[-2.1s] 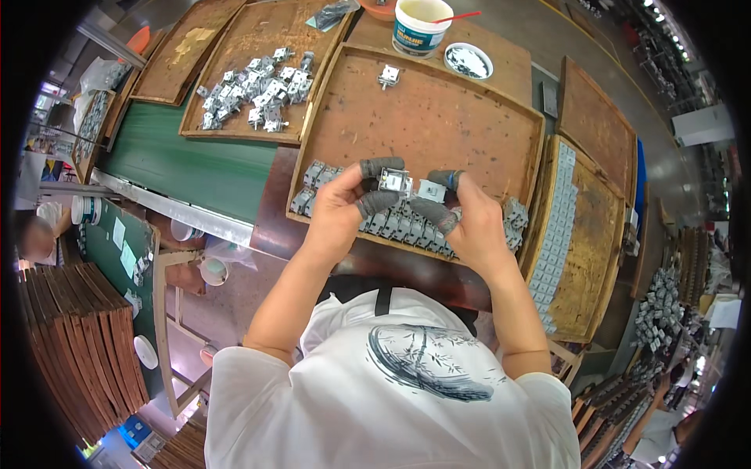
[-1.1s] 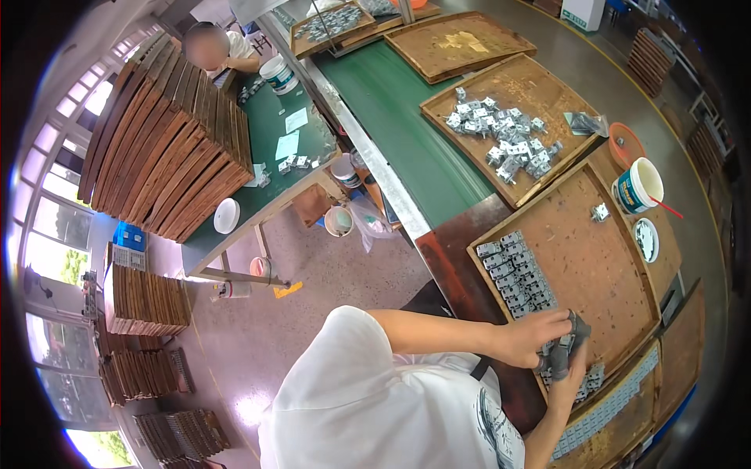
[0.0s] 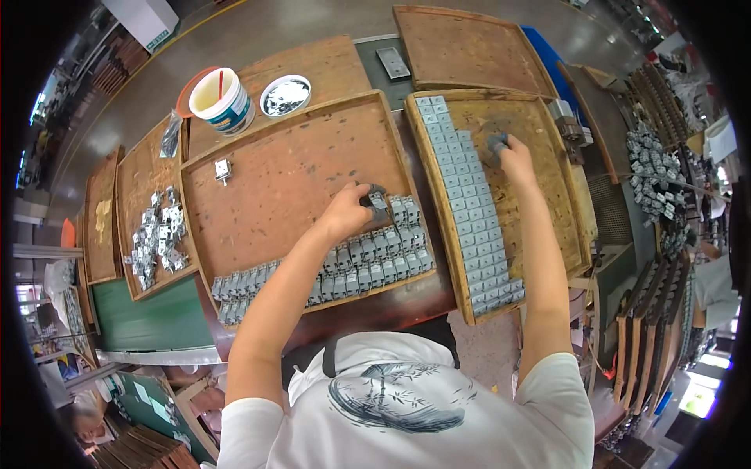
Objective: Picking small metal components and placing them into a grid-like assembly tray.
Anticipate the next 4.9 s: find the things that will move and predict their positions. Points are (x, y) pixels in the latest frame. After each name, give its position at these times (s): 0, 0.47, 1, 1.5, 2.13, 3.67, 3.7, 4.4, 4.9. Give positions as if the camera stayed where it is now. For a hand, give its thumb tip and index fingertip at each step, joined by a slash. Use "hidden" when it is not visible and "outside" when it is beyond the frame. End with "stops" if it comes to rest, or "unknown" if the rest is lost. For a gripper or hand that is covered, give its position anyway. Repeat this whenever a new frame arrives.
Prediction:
small metal switch housing: hidden hidden hidden hidden hidden hidden hidden (179, 315) (193, 329)
small gray cover plate: hidden hidden (435, 122) (256, 219) (243, 248) (261, 258) (262, 259) (234, 297) (205, 315)
left hand: (369, 214)/(377, 196) (311, 192)/(309, 176) outside outside outside (144, 259)/(140, 260) (143, 260)/(138, 262) (177, 316)/(173, 302) (199, 333)/(183, 313)
right hand: (494, 140)/(492, 139) (476, 126)/(475, 127) (434, 123)/(430, 117) (252, 215)/(253, 211) (236, 246)/(239, 242) (254, 260)/(252, 250) (253, 260)/(251, 249) (231, 303)/(226, 289) (213, 319)/(201, 304)

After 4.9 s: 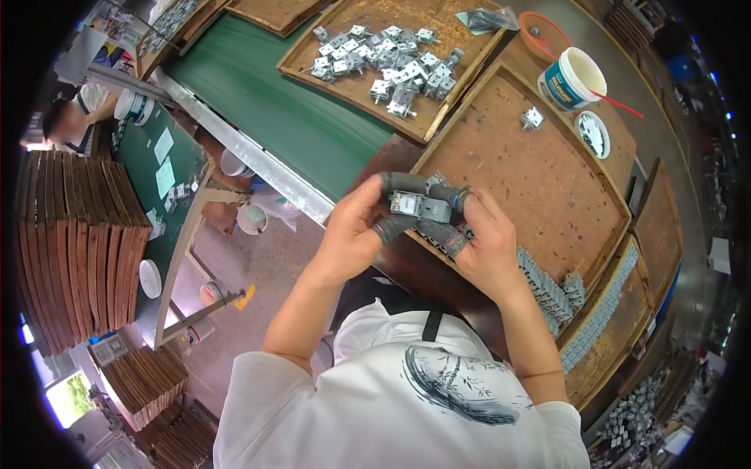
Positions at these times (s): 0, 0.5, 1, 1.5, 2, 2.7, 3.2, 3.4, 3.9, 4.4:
small metal switch housing: (406, 204) (449, 211) (459, 209) (471, 218) hidden hidden hidden hidden hidden hidden
small gray cover plate: (435, 210) (459, 221) (466, 214) hidden hidden hidden hidden hidden hidden hidden
left hand: (408, 216)/(416, 180) (431, 227)/(440, 203) (433, 236)/(442, 211) (448, 252)/(454, 218) (471, 284)/(475, 246) (474, 305)/(484, 250) (480, 306)/(486, 278) (481, 307)/(484, 282) (476, 310)/(483, 277) (475, 317)/(485, 291)
right hand: (440, 223)/(449, 200) (468, 233)/(471, 220) (471, 230)/(473, 219) (470, 236)/(472, 224) (470, 267)/(478, 237) (471, 294)/(475, 273) (477, 289)/(478, 274) (478, 292)/(479, 267) (473, 303)/(472, 277) (475, 303)/(476, 286)

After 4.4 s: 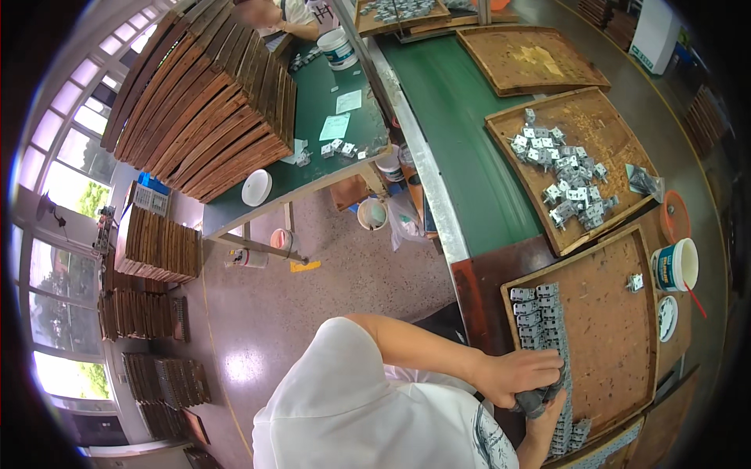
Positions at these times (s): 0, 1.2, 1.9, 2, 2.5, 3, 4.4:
small metal switch housing: hidden (590, 387) (583, 407) (582, 409) (577, 421) stops
small metal switch housing: (635, 281) (635, 281) (635, 281) (635, 281) (634, 282) hidden (558, 371)
left hand: (516, 402)/(541, 384) (580, 394)/(601, 384) (570, 415)/(587, 407) (573, 409)/(592, 398) (622, 309)/(631, 299) (624, 289)/(632, 278) (538, 370)/(561, 360)
right hand: (527, 390)/(531, 380) (579, 460)/(580, 452) (595, 457)/(599, 455) (604, 452)/(608, 448) (626, 449)/(629, 441) (631, 461)/(636, 445) (557, 397)/(570, 390)

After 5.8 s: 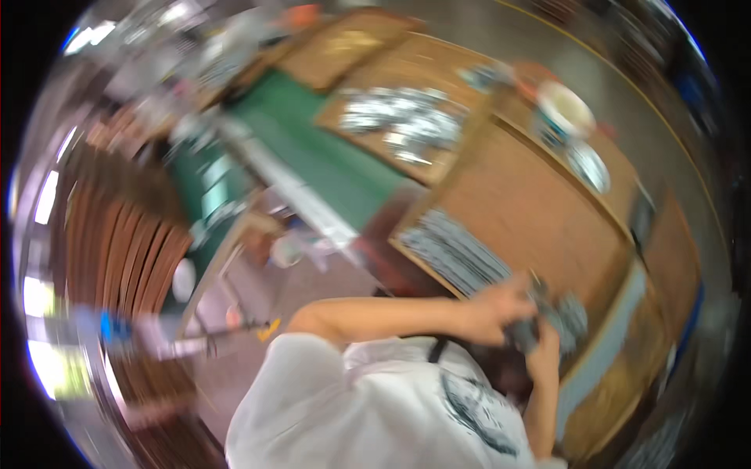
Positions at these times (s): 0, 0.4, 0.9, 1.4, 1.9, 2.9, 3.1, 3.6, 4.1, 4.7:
small metal switch housing: (530, 314) (541, 269) (562, 298) stops
small metal switch housing: hidden hidden hidden (416, 143) (397, 144) (419, 260) (434, 267) (434, 279) (436, 286) (452, 300)
small gray cover plate: hidden hidden hidden (623, 310) (555, 274) (439, 271) (451, 278) (452, 286) (450, 291) hidden
left hand: (511, 333)/(529, 311) (528, 272)/(545, 264) (551, 297)/(566, 276) (412, 156)/(402, 140) (402, 148)/(403, 132) (426, 274)/(433, 255) (433, 278)/(436, 268) (427, 291)/(437, 274) (431, 297)/(441, 276) (435, 308)/(444, 288)
right hand: (526, 325)/(528, 318) (630, 354)/(628, 349) (625, 330)/(624, 327) (625, 309)/(630, 300) (554, 266)/(556, 258) (432, 284)/(450, 272) (439, 289)/(458, 278) (449, 294)/(466, 289) (449, 297)/(462, 292) (458, 309)/(470, 304)

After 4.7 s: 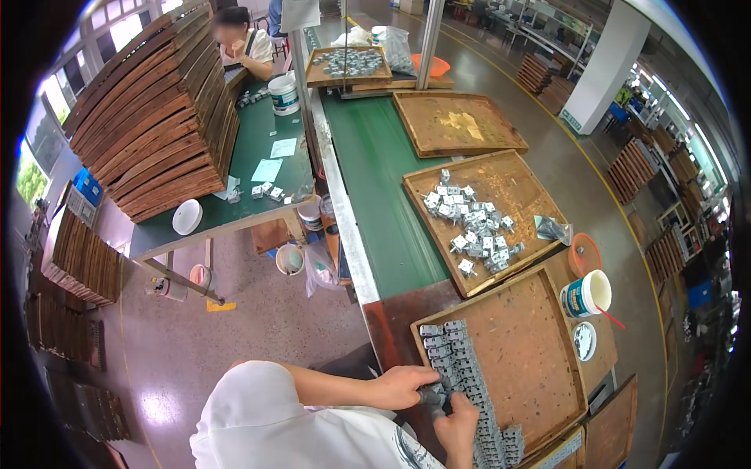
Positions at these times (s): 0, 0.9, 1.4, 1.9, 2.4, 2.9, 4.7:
small metal switch housing: (435, 395) (490, 407) (513, 410) (509, 422) hidden hidden hidden
left hand: (418, 394)/(434, 383) (438, 454)/(458, 443) (508, 408)/(524, 405) (501, 413)/(520, 405) (467, 256)/(471, 241) (473, 243)/(472, 237) (447, 385)/(457, 379)
right hand: (436, 404)/(449, 405) (445, 441)/(444, 437) outside outside (559, 446)/(561, 441) outside/(562, 466) (461, 401)/(474, 402)

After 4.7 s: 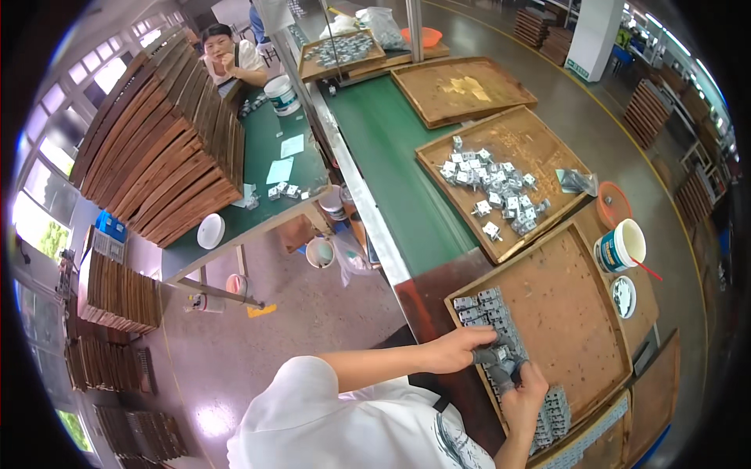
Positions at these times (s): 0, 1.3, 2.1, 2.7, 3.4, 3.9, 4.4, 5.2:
small metal switch housing: (501, 353) (516, 360) (523, 393) (516, 374) (509, 394) (551, 356) (547, 377) hidden
small gray cover plate: (508, 366) (521, 377) (521, 382) (522, 386) hidden hidden hidden hidden
left hand: (483, 356)/(493, 348) (494, 363)/(507, 355) (516, 391)/(520, 382) (505, 380)/(524, 368) (497, 410)/(531, 384) (547, 360)/(564, 353) (545, 366)/(561, 357) (487, 213)/(482, 199)
right hand: (500, 372)/(513, 372) (512, 380)/(523, 378) (518, 402)/(526, 406) (516, 395)/(529, 395) (496, 400)/(497, 392) (581, 461)/(582, 457) (578, 453)/(578, 450) (586, 406)/(593, 398)

